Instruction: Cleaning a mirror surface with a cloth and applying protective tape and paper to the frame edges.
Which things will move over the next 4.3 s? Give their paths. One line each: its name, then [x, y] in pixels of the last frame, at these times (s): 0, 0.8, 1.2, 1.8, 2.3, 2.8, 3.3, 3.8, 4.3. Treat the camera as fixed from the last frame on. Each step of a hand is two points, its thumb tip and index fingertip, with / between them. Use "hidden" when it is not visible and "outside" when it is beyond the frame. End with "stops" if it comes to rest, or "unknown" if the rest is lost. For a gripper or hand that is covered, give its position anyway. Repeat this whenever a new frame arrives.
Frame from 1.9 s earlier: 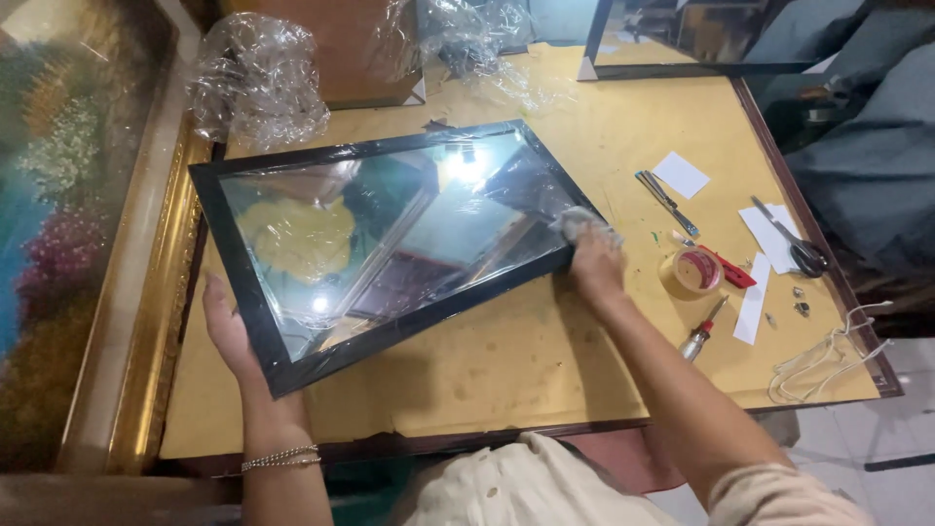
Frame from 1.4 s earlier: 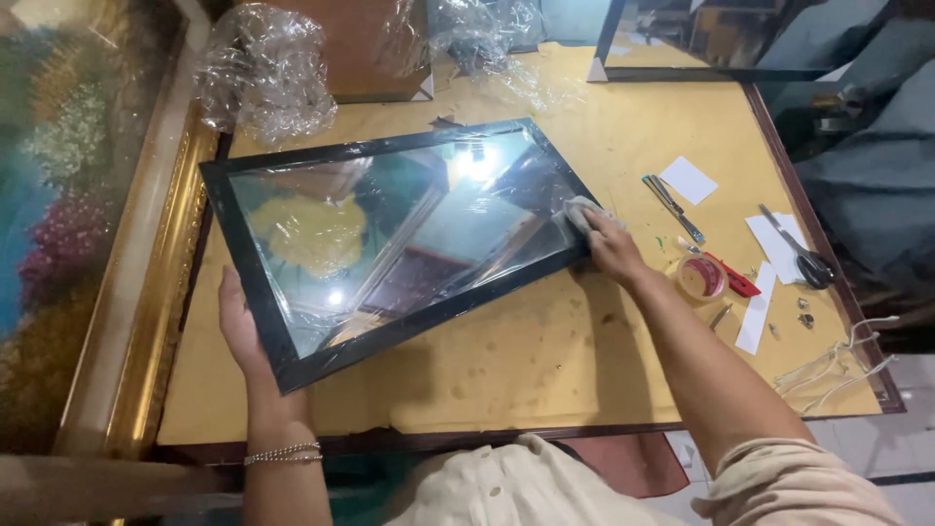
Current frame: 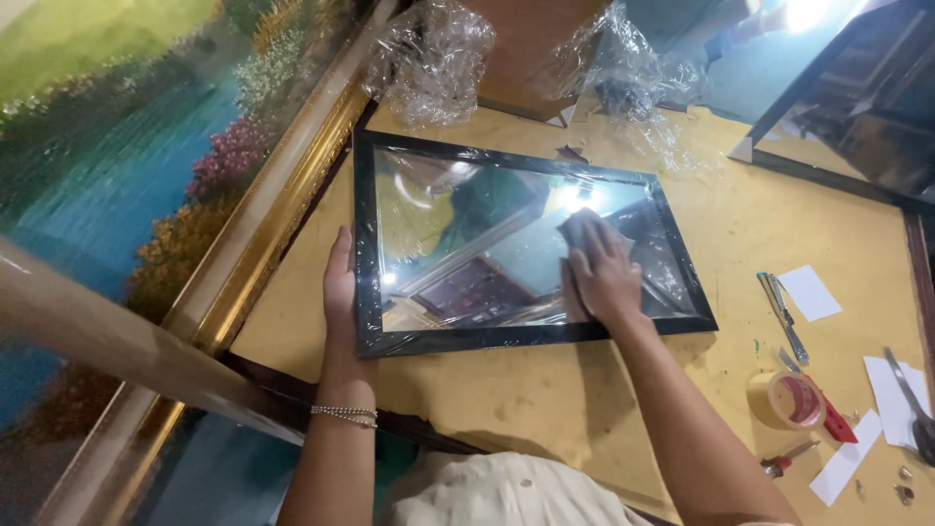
black-framed mirror wrapped in plastic: [523, 245] [527, 250] [530, 248] [540, 241] [546, 240] [537, 240] [535, 238] [538, 236] [530, 199]
gray cleaning cloth: [592, 237] [658, 261] [654, 262] [706, 274] [706, 274] [706, 274] [666, 265] [438, 211] [592, 171]
left hand: [351, 232]/[378, 223] [347, 234]/[375, 236] [348, 232]/[379, 233] [353, 220]/[381, 221] [364, 209]/[400, 213] [359, 207]/[396, 213] [356, 203]/[391, 207] [341, 212]/[394, 201] [371, 177]/[403, 186]
right hand: [572, 251]/[579, 218] [635, 264]/[655, 245] [633, 274]/[657, 245] unknown

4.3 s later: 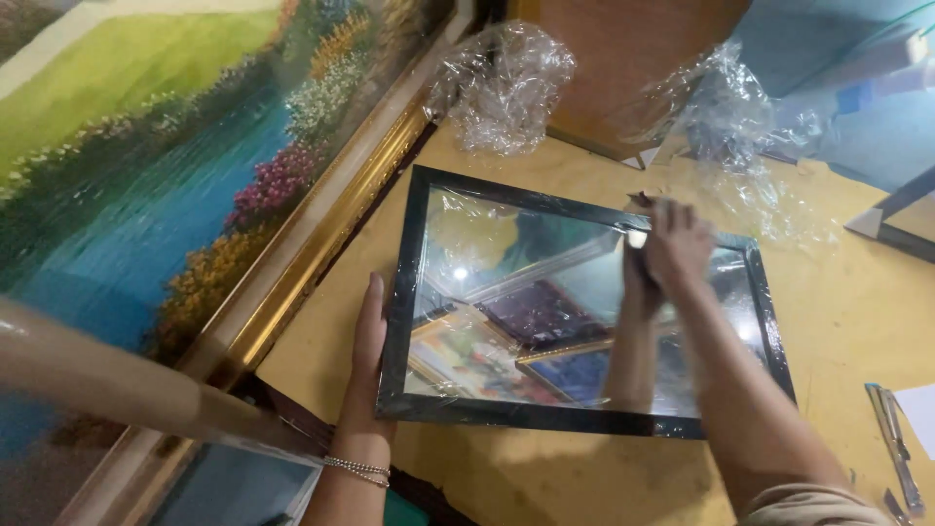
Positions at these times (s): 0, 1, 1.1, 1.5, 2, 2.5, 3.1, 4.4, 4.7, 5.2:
black-framed mirror wrapped in plastic: [581, 304] [565, 327] [563, 327] [572, 331] [566, 328] [564, 321] [568, 321] [551, 330] stops
gray cleaning cloth: [665, 234] [399, 323] [460, 332] [701, 370] [666, 396] [414, 365] [555, 337] [703, 430] [578, 418] [527, 404]
left hand: [396, 262]/[436, 260] [362, 288]/[418, 288] [381, 296]/[418, 287] [416, 308]/[424, 300] [414, 309]/[425, 292] [413, 309]/[436, 309] [396, 294]/[418, 291] [411, 305]/[430, 307] [406, 300]/[422, 301] [402, 294]/[415, 297]
right hand: [658, 236]/[658, 205] [362, 354]/[373, 313] [429, 360]/[431, 316] [677, 355]/[703, 342] [640, 413]/[638, 378] [386, 399]/[390, 361] [520, 339]/[528, 328] [675, 445]/[701, 409] [555, 441]/[569, 395] [499, 429]/[508, 380]

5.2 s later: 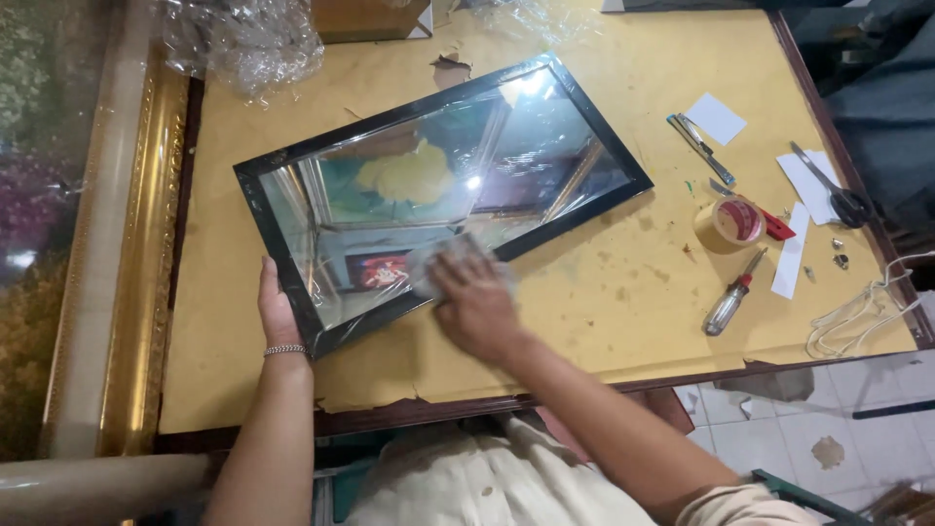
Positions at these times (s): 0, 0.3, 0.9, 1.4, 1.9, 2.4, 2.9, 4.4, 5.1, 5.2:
black-framed mirror wrapped in plastic: [435, 197] [438, 195] [443, 196] [449, 183] [445, 196] [446, 195] [443, 195] [430, 196] [433, 191] [433, 186]
gray cleaning cloth: [450, 269] [559, 206] [503, 222] [332, 306] [523, 212] [587, 167] [413, 235] [549, 145] [500, 144] [539, 124]
left hand: [276, 251]/[291, 249] [277, 250]/[294, 247] [275, 256]/[297, 246] [239, 286]/[296, 265] [242, 280]/[303, 256] [248, 277]/[304, 257] [242, 279]/[296, 256] [245, 247]/[260, 252] [243, 255]/[284, 244] [237, 257]/[285, 244]
right hand: [442, 307]/[423, 262] [546, 226]/[537, 194] [485, 241]/[479, 210] [308, 354]/[294, 323] [488, 228]/[490, 206] [565, 169]/[576, 146] [391, 269]/[378, 235] [532, 147]/[539, 129] [484, 148]/[487, 129] [519, 123]/[530, 112]

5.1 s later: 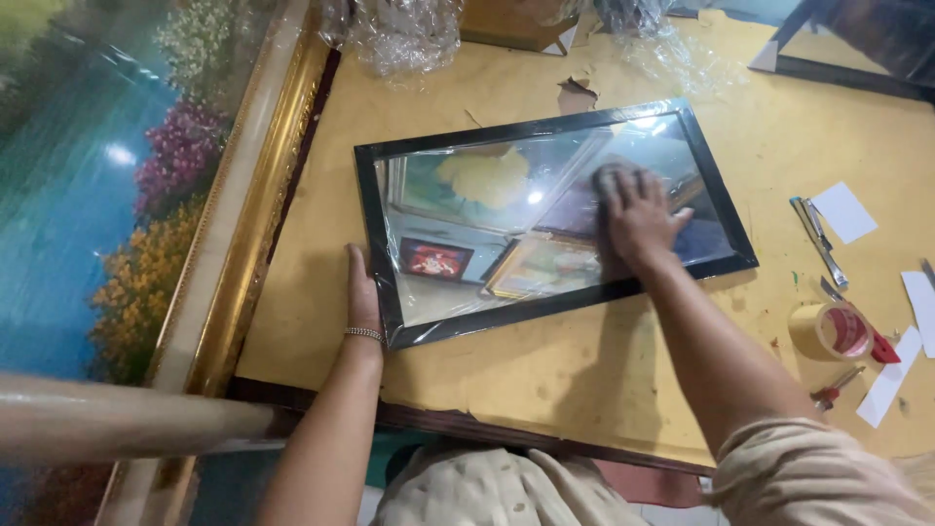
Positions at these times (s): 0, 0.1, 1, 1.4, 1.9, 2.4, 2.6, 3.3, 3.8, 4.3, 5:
gray cleaning cloth: [625, 187] [668, 175] [461, 237] [616, 201] [618, 222] [515, 256] [658, 208] [656, 180] [499, 143] [513, 137] [589, 128]
left hand: [359, 238]/[391, 232] [355, 239]/[392, 233] [372, 246]/[389, 254] [371, 245]/[388, 249] [375, 242]/[396, 250] [375, 251]/[392, 250] [375, 247]/[392, 246] [381, 238]/[393, 234] [371, 249]/[376, 241] [388, 252]/[396, 256] [392, 246]/[390, 244]
right hand: [609, 188]/[614, 168] [649, 169]/[661, 158] [435, 263]/[433, 230] [605, 209]/[612, 187] [607, 235]/[609, 206] [494, 278]/[485, 249] [642, 211]/[646, 195] [636, 182]/[654, 165] [474, 164]/[469, 134] [486, 161]/[483, 129] [573, 147]/[564, 120]

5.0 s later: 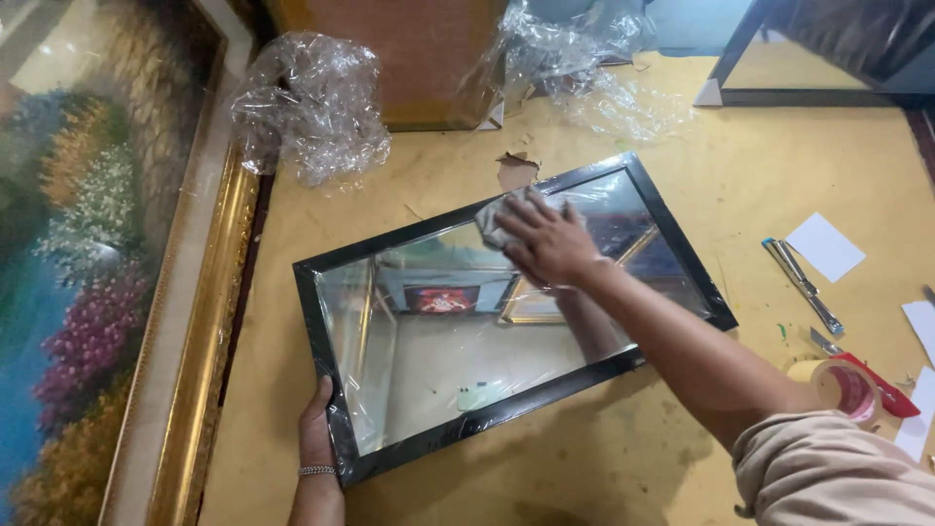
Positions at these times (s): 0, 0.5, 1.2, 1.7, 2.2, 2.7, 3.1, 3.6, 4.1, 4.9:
black-framed mirror wrapped in plastic: [508, 314] [514, 299] [482, 335] [482, 326] [487, 328] [492, 318] [492, 317] [490, 329] [495, 314] [499, 319]
gray cleaning cloth: [514, 219] [403, 232] [567, 266] [365, 423] [518, 357] [571, 387] [382, 462] [503, 385] [653, 304] [645, 291]
left hand: [328, 375]/[334, 365] [330, 372]/[339, 358] [254, 405]/[300, 373] [257, 402]/[324, 365] [255, 402]/[272, 383] [280, 386]/[299, 362] [275, 384]/[284, 368] [277, 400]/[287, 374] [290, 381]/[299, 361] [284, 389]/[299, 367]
right hand: [499, 244]/[490, 211] [369, 260]/[370, 233] [532, 278]/[538, 251] [346, 497]/[327, 454] [466, 389]/[473, 348] [569, 432]/[547, 405] outside/[344, 505] [480, 426]/[470, 392] [640, 336]/[643, 300] [614, 299]/[622, 267]

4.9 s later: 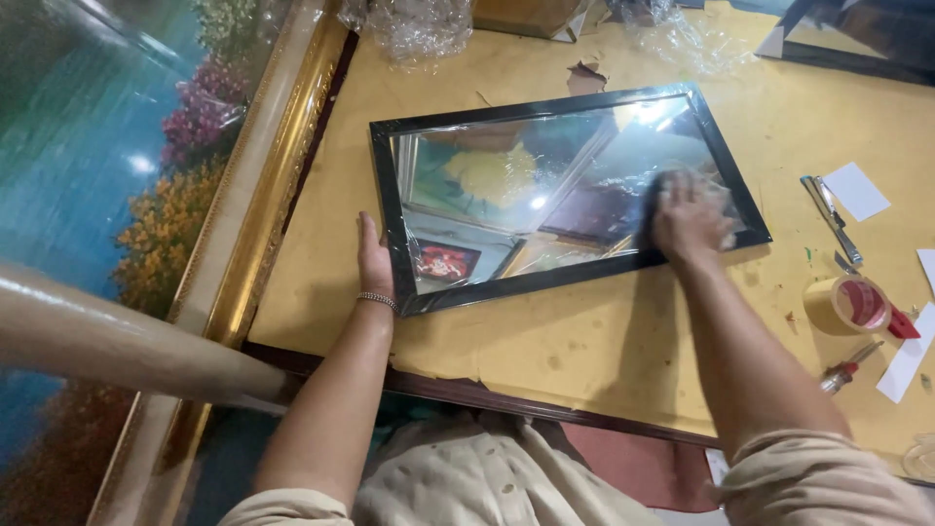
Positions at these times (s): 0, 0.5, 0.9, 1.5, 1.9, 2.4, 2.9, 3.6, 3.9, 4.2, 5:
black-framed mirror wrapped in plastic: [560, 194] [554, 194] [558, 195] [554, 196] [541, 204] [528, 204] [518, 202] [508, 196] stops
gray cleaning cloth: [690, 202] [639, 207] [477, 236] [554, 214] [681, 243] [714, 286] [859, 299] [875, 236] stops
black-handled scissors: outside outside outside outside outside outside outside outside outside outside [831, 293]
wide white paper piece: [928, 267] [928, 267] [928, 267] [928, 267] [928, 267] [928, 267] [928, 267] [928, 267] [928, 267] [928, 267] [702, 247]
left hand: [362, 209]/[364, 213] [359, 217]/[393, 214] [363, 211]/[371, 216] [391, 217]/[397, 208] [412, 223]/[414, 216] [400, 211]/[378, 214] [605, 297]/[583, 246] [697, 292]/[682, 237] [699, 291]/[688, 238] [699, 291]/[683, 237] [786, 242]/[778, 243]
right hand: [667, 194]/[677, 169] [622, 221]/[615, 188] [451, 266]/[457, 226] [523, 231]/[540, 199] [664, 258]/[670, 234] [718, 291]/[720, 290] outside outside outside outside [870, 258]/[850, 254]

